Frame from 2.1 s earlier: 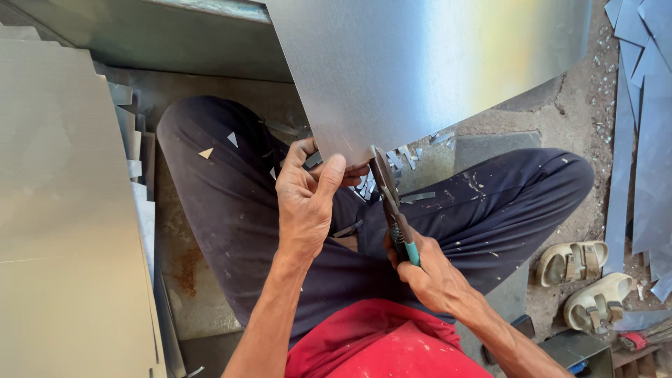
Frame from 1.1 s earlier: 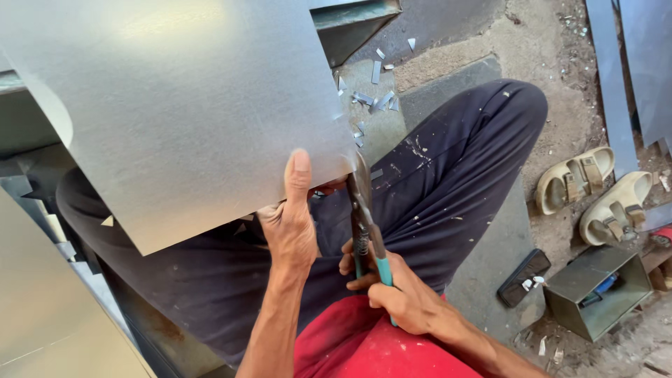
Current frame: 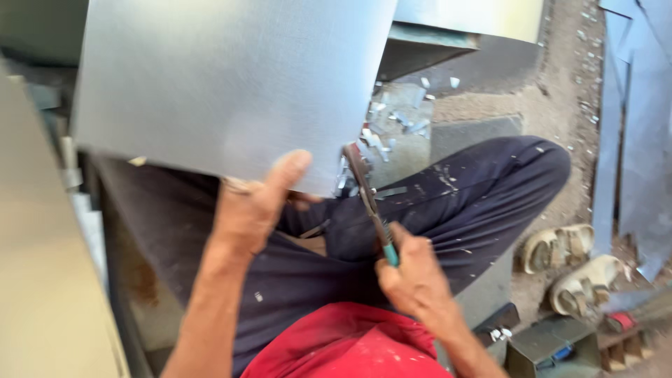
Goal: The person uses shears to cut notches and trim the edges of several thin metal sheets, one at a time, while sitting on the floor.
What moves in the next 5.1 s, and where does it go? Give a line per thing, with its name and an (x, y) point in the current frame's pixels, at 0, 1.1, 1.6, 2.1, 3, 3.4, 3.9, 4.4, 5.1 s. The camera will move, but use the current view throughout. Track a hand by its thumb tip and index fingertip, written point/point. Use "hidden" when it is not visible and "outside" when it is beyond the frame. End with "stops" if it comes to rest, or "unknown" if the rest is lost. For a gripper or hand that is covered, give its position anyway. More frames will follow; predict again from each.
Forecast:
metal shears with teal handles: (373, 210) (326, 182) (340, 201) (325, 201) (385, 224) (407, 228) (427, 234) (424, 231) (364, 233)
thin silver metal sheet: (231, 73) (211, 45) (218, 41) (235, 48) outside outside (397, 43) (398, 45) (390, 46)
left hand: (297, 158)/(299, 157) (230, 181)/(208, 150) (252, 176)/(234, 145) (271, 174)/(253, 147) (291, 161)/(296, 153) (269, 151)/(280, 158) (437, 170)/(437, 170) (444, 167)/(435, 157) (288, 154)/(285, 144)
right hand: (382, 255)/(384, 247) (366, 221)/(349, 209) (366, 261)/(344, 241) (342, 254)/(335, 240) (393, 279)/(380, 271) (406, 281)/(392, 273) (417, 293)/(399, 262) (415, 289)/(408, 272) (395, 306)/(374, 283)

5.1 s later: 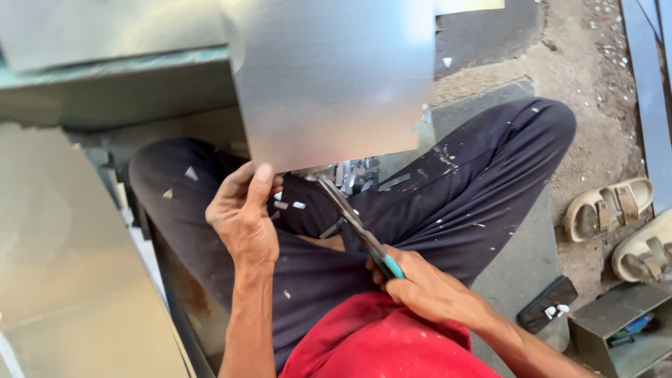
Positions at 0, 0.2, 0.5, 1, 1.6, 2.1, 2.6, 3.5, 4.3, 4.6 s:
metal shears with teal handles: (359, 229) (323, 229) (321, 235) (323, 222) (379, 227) (342, 211) (321, 190) (404, 211) (343, 201) (342, 196)
thin silver metal sheet: (331, 58) (328, 57) (320, 63) (330, 43) outside outside (251, 28) (250, 36) (260, 53) (263, 53)
left hand: (266, 173)/(263, 165) (254, 181)/(252, 166) (252, 185)/(222, 178) (255, 172)/(242, 165) (411, 137)/(409, 128) (151, 155)/(143, 148) (219, 204)/(199, 206) (306, 138)/(309, 136) (238, 176)/(245, 165) (237, 176)/(245, 166)
right hand: (398, 293)/(379, 275) (357, 283)/(339, 264) (352, 288)/(327, 264) (350, 268)/(350, 264) (385, 267)/(376, 262) (380, 251)/(369, 243) (365, 212)/(349, 206) (426, 262)/(419, 262) (376, 237)/(367, 227) (376, 230)/(369, 224)

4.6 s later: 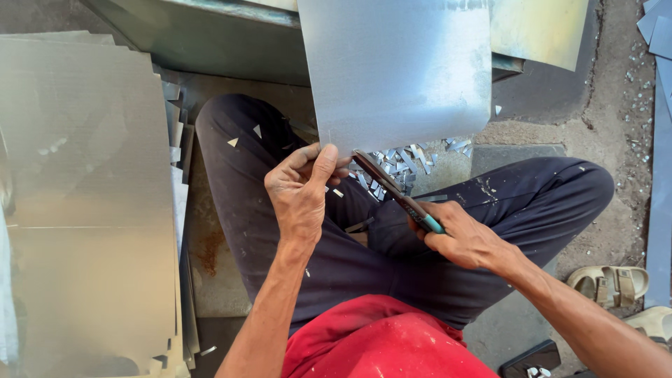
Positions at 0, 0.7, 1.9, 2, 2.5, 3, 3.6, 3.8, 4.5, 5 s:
metal shears with teal handles: (403, 200) (473, 241) (418, 225) (403, 218) (397, 219) (407, 221) (458, 245) (470, 242) (447, 248) (469, 228)
thin silver metal sheet: (397, 47) (307, 20) (338, 61) (343, 62) (351, 72) (346, 60) (318, 26) (356, 42) (317, 36) (317, 3)
left hand: (330, 150)/(336, 144) (433, 126)/(430, 156) (371, 180)/(357, 144) (363, 182)/(342, 137) (358, 181)/(332, 136) (361, 189)/(349, 162) (443, 163)/(438, 160) (505, 176)/(503, 184) (451, 165)/(449, 165) (438, 176)/(426, 161)
right hand: (430, 239)/(422, 232) (465, 296)/(444, 274) (444, 281)/(413, 255) (437, 276)/(402, 247) (425, 270)/(395, 241) (432, 265)/(426, 258) (447, 295)/(427, 269) (453, 283)/(436, 252) (457, 290)/(457, 282) (458, 275)/(445, 266)

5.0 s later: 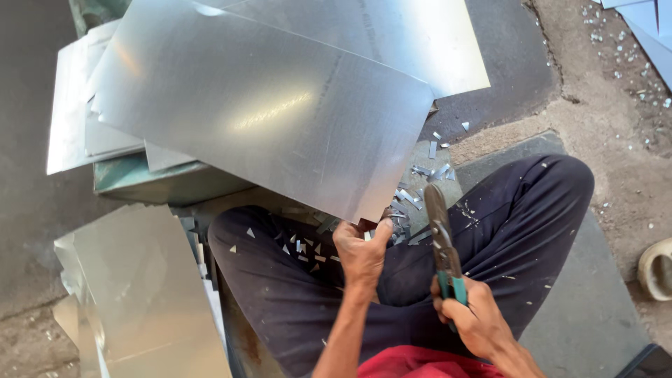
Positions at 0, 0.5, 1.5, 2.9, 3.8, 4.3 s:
metal shears with teal handles: (444, 252) (359, 264) (401, 273) (418, 261) (359, 274) (355, 269)
thin silver metal sheet: (268, 105) (182, 214) (138, 330) stops
thin silver metal sheet: (378, 31) (378, 31) (360, 87) (328, 100) (356, 124) (353, 127)
left hand: (388, 217)/(376, 206) (63, 298)/(75, 290) (240, 255)/(235, 248) (228, 229)/(258, 237) (293, 228)/(295, 220) (294, 229)/(297, 222)
right hand: (447, 303)/(435, 297) (383, 313)/(371, 308) (426, 319)/(415, 316) (444, 305)/(445, 306) (381, 328)/(372, 317) (372, 316)/(364, 305)

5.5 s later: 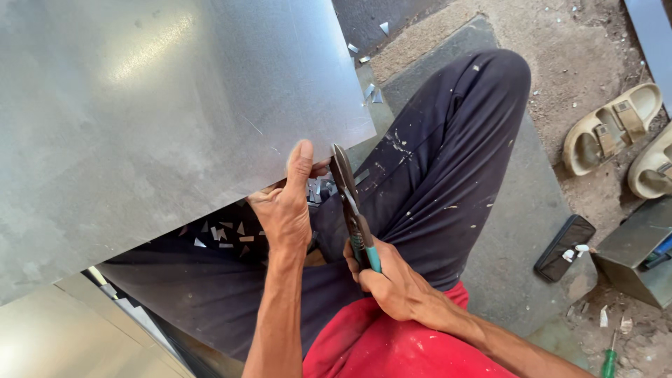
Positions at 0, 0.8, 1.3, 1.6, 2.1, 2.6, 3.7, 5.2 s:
metal shears with teal handles: (355, 215) (343, 256) (296, 243) (292, 243) (315, 231) (368, 229) (365, 244) (327, 239)
thin silver metal sheet: (163, 110) (139, 133) (130, 152) (134, 150) (112, 136) (134, 107) (176, 82) (142, 147)
left hand: (308, 150)/(306, 145) (213, 237)/(185, 212) (214, 254)/(164, 218) (221, 255)/(176, 213) (193, 241)/(171, 223) (297, 169)/(285, 170) (318, 164)/(306, 163) (247, 247)/(231, 224)
right hand: (365, 276)/(353, 263) (386, 304)/(355, 282) (335, 284)/(314, 264) (326, 274)/(317, 265) (355, 266)/(358, 260) (372, 289)/(346, 262) (381, 306)/(351, 280) (372, 275)/(357, 264)

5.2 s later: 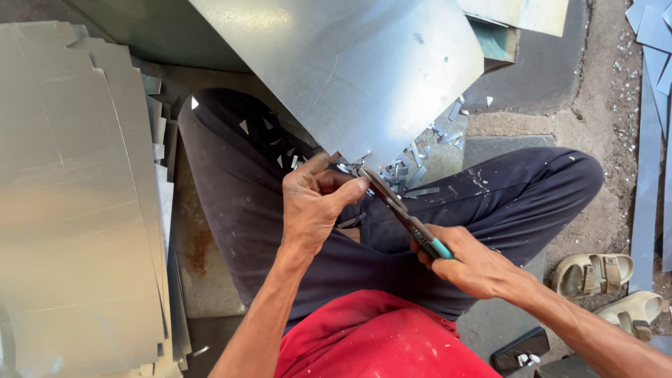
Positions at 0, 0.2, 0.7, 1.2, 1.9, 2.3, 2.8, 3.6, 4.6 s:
metal shears with teal handles: (407, 218) (414, 213) (433, 218) (366, 199) (345, 195) (419, 208) (423, 203) (429, 211) (443, 205)
thin silver metal sheet: (346, 53) (344, 45) outside outside (284, 36) (290, 44) (312, 47) (301, 36) (379, 31)
left hand: (365, 183)/(355, 158) (363, 191)/(352, 163) (398, 71)/(388, 102) (266, 146)/(269, 139) (237, 114)/(252, 158) (351, 133)/(359, 150) (394, 135)/(395, 130) (405, 135)/(385, 129) (453, 143)/(451, 135)
right hand: (438, 267)/(421, 253) (443, 259)/(441, 254) (440, 265)/(445, 264) (391, 254)/(374, 242) (369, 234)/(366, 229) (420, 266)/(403, 248) (420, 260)/(400, 221) (439, 259)/(437, 250) (429, 256)/(416, 237)

